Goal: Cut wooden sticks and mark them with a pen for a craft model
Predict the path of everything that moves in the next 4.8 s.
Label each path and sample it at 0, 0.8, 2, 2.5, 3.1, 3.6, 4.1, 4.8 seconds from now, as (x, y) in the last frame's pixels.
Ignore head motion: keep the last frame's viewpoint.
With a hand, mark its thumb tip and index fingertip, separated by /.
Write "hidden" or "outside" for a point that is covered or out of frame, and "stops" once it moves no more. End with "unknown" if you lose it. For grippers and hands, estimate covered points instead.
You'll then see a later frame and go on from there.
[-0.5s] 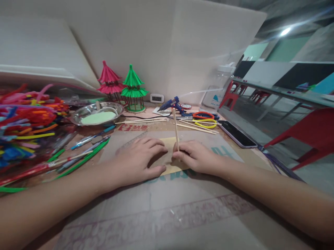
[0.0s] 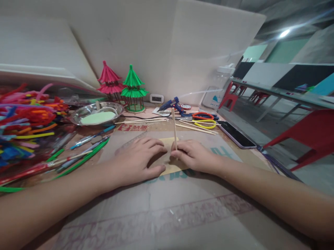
thin wooden stick: (175, 133) (171, 142) (189, 127) (181, 137) (167, 144) (136, 124) (136, 150) (164, 82)
left hand: (164, 168)/(166, 156) (165, 167)/(166, 156) (164, 167)/(167, 153) (166, 158)/(166, 160) (155, 150)/(167, 153) (147, 115)/(152, 95) (153, 119)/(152, 116) (173, 85)/(172, 88)
right hand: (170, 156)/(172, 163) (169, 158)/(170, 166) (180, 130)/(181, 138) (172, 147)/(172, 151) (171, 148)/(168, 160) (166, 153)/(164, 163) (166, 155)/(164, 164) (199, 120)/(193, 115)

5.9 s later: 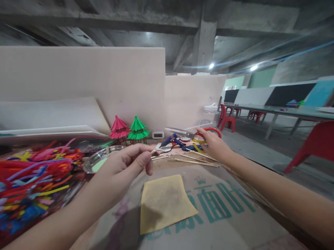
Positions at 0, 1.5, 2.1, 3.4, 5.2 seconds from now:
thin wooden stick: (152, 153) (155, 163) (157, 163) (158, 166) (157, 163)
scissors with red and yellow handles: (196, 137) (189, 186) (189, 185) (192, 189) (191, 190)
left hand: (153, 154)/(155, 163) (152, 169)/(155, 177) (157, 164)/(153, 184) (158, 168)/(158, 183) (158, 164)/(159, 176)
right hand: (202, 144)/(196, 130) (183, 211)/(172, 192) (177, 200)/(182, 194) (180, 202)/(177, 195) (177, 212)/(169, 189)

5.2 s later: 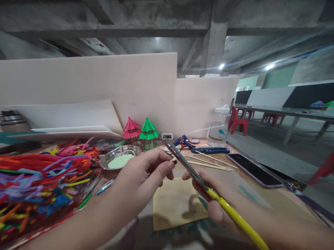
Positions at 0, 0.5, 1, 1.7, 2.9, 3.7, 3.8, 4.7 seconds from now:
left hand: (173, 162)/(174, 173) (173, 164)/(172, 180) (173, 168)/(172, 182) (169, 153)/(172, 181) (171, 160)/(171, 174) (172, 161)/(175, 175) (172, 161)/(173, 179) (171, 167)/(178, 182)
right hand: (192, 209)/(183, 187) (196, 210)/(184, 192) (195, 209)/(186, 197) (198, 198)/(186, 188) (196, 199)/(186, 188) (195, 209)/(181, 186) (195, 207)/(182, 184) (191, 208)/(184, 194)

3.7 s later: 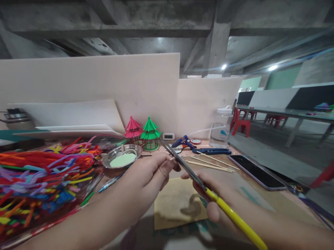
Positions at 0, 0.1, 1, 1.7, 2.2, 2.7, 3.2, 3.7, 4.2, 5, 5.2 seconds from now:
thin wooden stick: (171, 160) (171, 159) (173, 163) (173, 159) (168, 160) (195, 162) (221, 164) (195, 172) (193, 171) (193, 176) (191, 178)
scissors with red and yellow handles: (205, 189) (205, 189) (208, 189) (207, 161) (217, 153) (210, 153) (215, 154) stops
left hand: (174, 161)/(177, 175) (174, 161)/(175, 179) (173, 167)/(180, 182) (178, 157)/(177, 177) (177, 164)/(163, 181) unknown
right hand: (196, 209)/(183, 185) (196, 207)/(183, 183) (193, 208)/(185, 193) (197, 169)/(197, 162) (219, 154)/(211, 148) (213, 152)/(208, 149) (204, 167)/(190, 171) (188, 185)/(191, 194) (188, 189)/(191, 198) (187, 192)/(190, 203) (187, 192)/(190, 202)

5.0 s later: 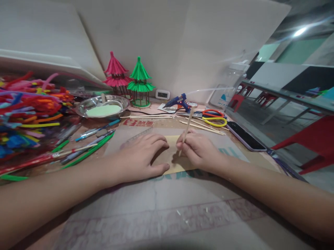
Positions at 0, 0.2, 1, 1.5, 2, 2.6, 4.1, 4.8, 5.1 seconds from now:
thin wooden stick: (186, 132) (184, 134) (182, 136) (187, 134) (182, 134) (182, 133) (188, 122) (189, 130) (187, 133)
left hand: (169, 166)/(167, 153) (169, 166)/(167, 153) (168, 167)/(167, 154) (168, 167)/(169, 151) (171, 154)/(171, 161) (169, 154)/(170, 159) (130, 123)/(132, 128) (176, 162)/(180, 158) (174, 157)/(177, 162)
right hand: (176, 147)/(178, 157) (177, 147)/(177, 156) (176, 148)/(178, 158) (179, 134)/(182, 146) (180, 130)/(179, 137) (179, 131)/(179, 138) (188, 119)/(185, 122) (186, 124)/(182, 137) (183, 128)/(181, 139)

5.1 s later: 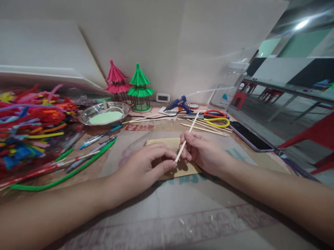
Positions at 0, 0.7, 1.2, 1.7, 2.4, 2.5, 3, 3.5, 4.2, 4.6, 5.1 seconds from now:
thin wooden stick: (187, 137) (188, 136) (188, 139) (191, 127) (189, 133) (190, 132) (191, 133) (189, 134) (180, 133) (183, 133) (186, 137)
left hand: (176, 162)/(179, 167) (175, 161)/(178, 167) (163, 152)/(160, 161) (158, 158)/(168, 158) (168, 176)/(173, 155) stops
right hand: (183, 132)/(182, 143) (184, 134)/(185, 144) (183, 139)/(184, 150) (183, 127)/(182, 139) (178, 156)/(181, 165) (179, 155)/(181, 163) (179, 158)/(181, 167) (177, 158)/(180, 166) (175, 158)/(178, 167) stops

